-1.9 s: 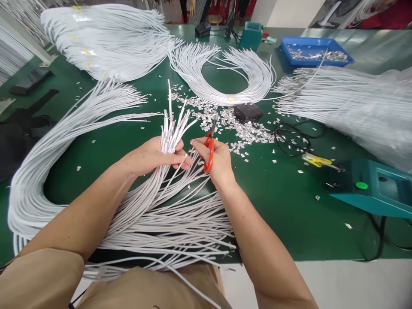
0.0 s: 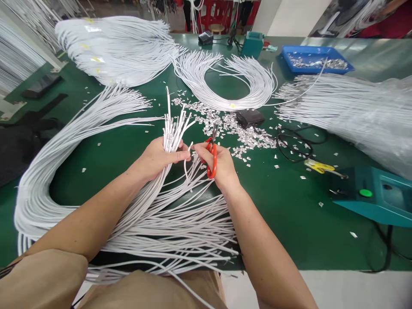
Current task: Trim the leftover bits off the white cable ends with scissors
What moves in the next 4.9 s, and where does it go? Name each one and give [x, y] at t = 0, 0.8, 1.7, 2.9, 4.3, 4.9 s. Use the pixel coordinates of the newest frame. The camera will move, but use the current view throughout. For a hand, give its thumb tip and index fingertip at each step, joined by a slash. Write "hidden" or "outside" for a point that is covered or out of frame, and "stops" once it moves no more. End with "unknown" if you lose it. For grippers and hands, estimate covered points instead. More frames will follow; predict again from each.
red-handled scissors: [212, 153] [199, 158] [211, 152] [211, 152] [201, 158] [199, 158]
right hand: [194, 148]/[194, 153] [197, 157]/[201, 164] [195, 147]/[195, 149] [197, 143]/[201, 150] [192, 155]/[196, 160] [197, 157]/[201, 166]

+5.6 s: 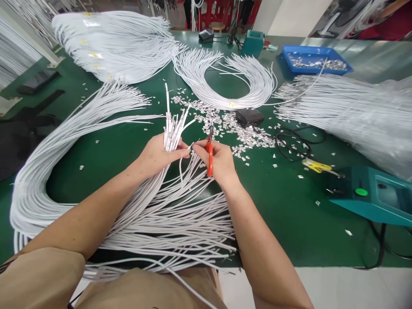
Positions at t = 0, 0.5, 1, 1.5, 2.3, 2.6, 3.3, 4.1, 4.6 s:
red-handled scissors: [210, 150] [211, 151] [213, 150] [208, 151] [213, 150] [212, 150] [217, 147] [198, 158] [197, 157]
right hand: [195, 148]/[195, 150] [193, 145]/[191, 147] [200, 142]/[200, 148] [194, 145]/[196, 150] [196, 142]/[194, 149] [191, 149]/[190, 150] [199, 141]/[198, 144] [192, 157]/[200, 165] [194, 156]/[200, 165]

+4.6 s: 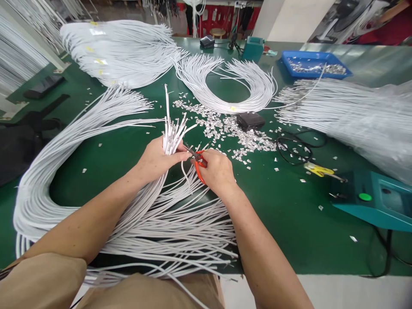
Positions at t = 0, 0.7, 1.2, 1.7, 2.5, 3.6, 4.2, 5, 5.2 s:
red-handled scissors: [198, 160] [213, 155] [212, 155] [212, 155] [210, 158] [215, 154] [206, 158] [192, 166] [192, 165]
left hand: [191, 154]/[183, 151] [193, 157]/[184, 155] [194, 158]/[184, 155] [193, 157]/[187, 152] [192, 152]/[191, 143] [191, 158]/[193, 147] [188, 163]/[189, 145] [182, 159]/[177, 150] [183, 159]/[177, 149]
right hand: [195, 160]/[201, 168] [196, 150]/[195, 151] [196, 151]/[195, 152] [196, 149]/[196, 153] [198, 153]/[199, 158] [197, 147]/[200, 153] [187, 155]/[188, 158] [184, 165]/[194, 173] [185, 164]/[193, 173]

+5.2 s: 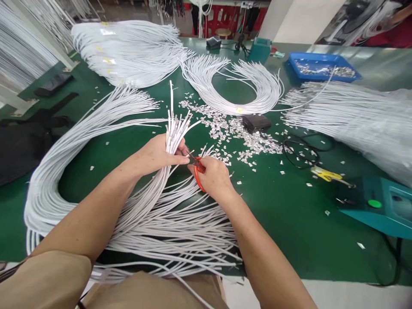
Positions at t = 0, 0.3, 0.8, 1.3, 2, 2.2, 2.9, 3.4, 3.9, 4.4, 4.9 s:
red-handled scissors: [198, 167] [198, 165] [215, 159] [216, 159] [235, 153] [235, 152] [231, 154] [223, 157] [207, 162] stops
bunch of white cables: [160, 179] [160, 178] [163, 182] [165, 182] [168, 182] [169, 183] [164, 183] [167, 185] [164, 182] stops
left hand: [190, 161]/[184, 150] [188, 159]/[184, 153] [194, 164]/[187, 157] [194, 165]/[188, 155] [197, 160]/[194, 151] [200, 162]/[197, 154] [197, 152]/[192, 149] [203, 162]/[191, 157] [199, 156]/[186, 153] stops
right hand: [190, 165]/[199, 174] [192, 165]/[198, 172] [196, 155]/[196, 154] [199, 151]/[197, 157] [222, 140]/[219, 145] [219, 142]/[217, 143] [213, 145]/[216, 152] [203, 154]/[204, 160] [196, 161]/[211, 169] [203, 159]/[209, 168] [200, 159]/[208, 169]

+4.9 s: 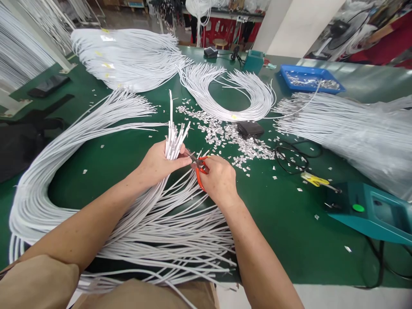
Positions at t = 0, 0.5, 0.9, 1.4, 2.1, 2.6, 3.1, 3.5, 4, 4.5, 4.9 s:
red-handled scissors: [200, 167] [197, 167] [200, 166] [213, 164] [215, 163] [204, 166] [213, 163] [202, 166] [202, 167] [216, 162] [215, 163]
left hand: [192, 160]/[182, 156] [193, 162]/[182, 154] [191, 158]/[182, 154] [195, 163]/[187, 158] [191, 165]/[192, 155] [192, 156]/[186, 151] [198, 165]/[189, 161] stops
right hand: [196, 164]/[203, 173] [194, 165]/[200, 176] [194, 165]/[202, 173] [197, 158]/[195, 158] [207, 152]/[203, 154] [187, 163]/[190, 166] [195, 158]/[195, 162] [197, 165]/[205, 174] [198, 165]/[203, 173] [199, 157]/[198, 158] [198, 157]/[197, 158]

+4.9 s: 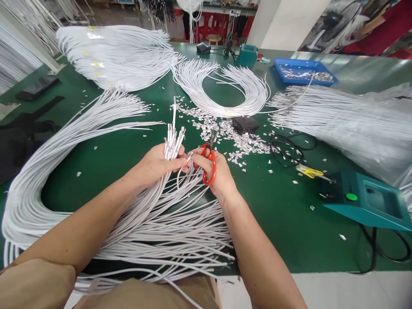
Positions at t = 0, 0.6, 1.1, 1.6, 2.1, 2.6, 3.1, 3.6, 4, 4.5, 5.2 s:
red-handled scissors: [209, 159] [215, 156] [202, 161] [201, 162] [194, 163] [194, 163] [206, 159] [208, 158] [216, 155] [219, 156] [198, 163]
left hand: [190, 160]/[181, 155] [188, 162]/[187, 156] [186, 162]/[183, 155] [186, 158]/[175, 154] [185, 158]/[177, 154] [184, 158]/[177, 154] [188, 160]/[181, 157] [189, 161]/[181, 157] [188, 160]/[186, 155] [193, 165]/[186, 163] [192, 159]/[183, 157]
right hand: [192, 154]/[191, 155] [206, 147]/[204, 151] [194, 154]/[190, 155] [188, 158]/[190, 162] [191, 162]/[195, 169] [192, 163]/[196, 168] [189, 155]/[189, 155] [192, 152]/[190, 155] [206, 148]/[204, 151] [200, 149]/[200, 149] [194, 161]/[200, 169]

